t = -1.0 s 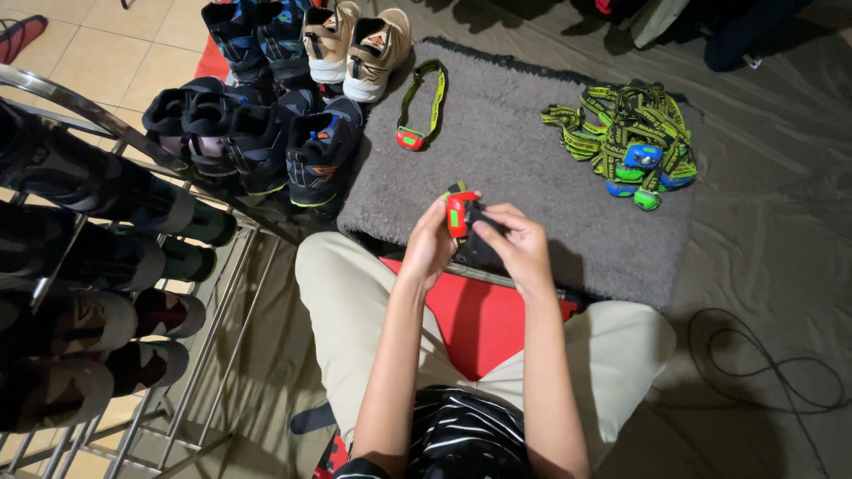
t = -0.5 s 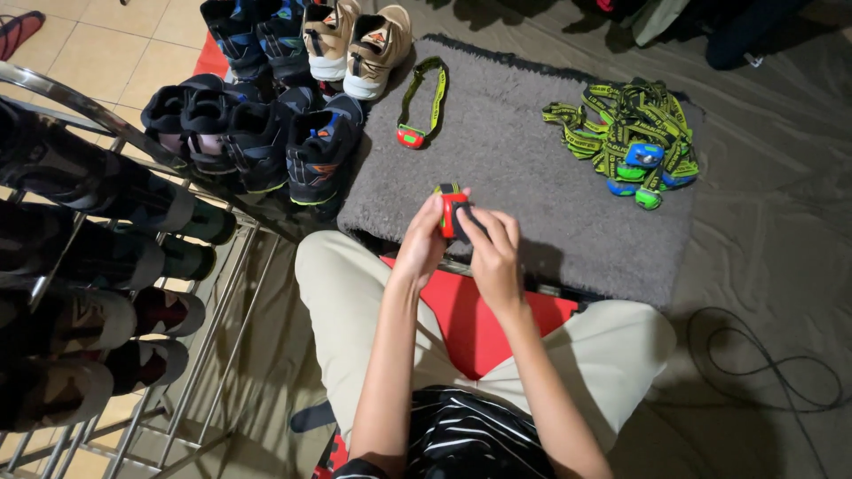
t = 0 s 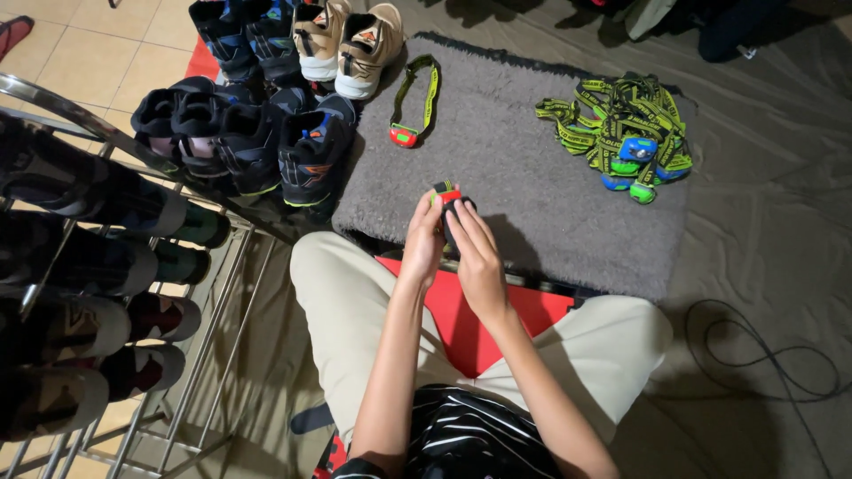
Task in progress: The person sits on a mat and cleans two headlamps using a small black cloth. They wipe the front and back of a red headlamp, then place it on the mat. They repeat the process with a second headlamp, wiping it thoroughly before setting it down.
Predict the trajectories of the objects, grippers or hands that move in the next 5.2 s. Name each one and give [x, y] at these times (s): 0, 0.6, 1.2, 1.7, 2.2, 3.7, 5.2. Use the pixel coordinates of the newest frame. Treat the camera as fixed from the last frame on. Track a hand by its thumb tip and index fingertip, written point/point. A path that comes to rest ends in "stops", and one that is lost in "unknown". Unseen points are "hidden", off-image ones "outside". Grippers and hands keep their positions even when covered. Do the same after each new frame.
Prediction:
red headlamp with yellow-black strap: [449, 202] [444, 210] [444, 216] [427, 203] [470, 206] [459, 233] [388, 136]
small black cloth: [454, 221] [487, 207] [460, 222] [478, 218] [496, 214] [487, 243] [470, 70]
left hand: [436, 197]/[447, 184] [424, 193]/[442, 187] [429, 196]/[448, 184] [405, 193]/[420, 185] [452, 209]/[449, 202] [456, 212]/[461, 203] [391, 137]/[374, 134]
right hand: [464, 233]/[447, 214] [502, 229]/[487, 198] [473, 239]/[458, 214] [488, 247]/[463, 228] [512, 231]/[495, 202] [473, 223]/[473, 213] [456, 82]/[443, 79]

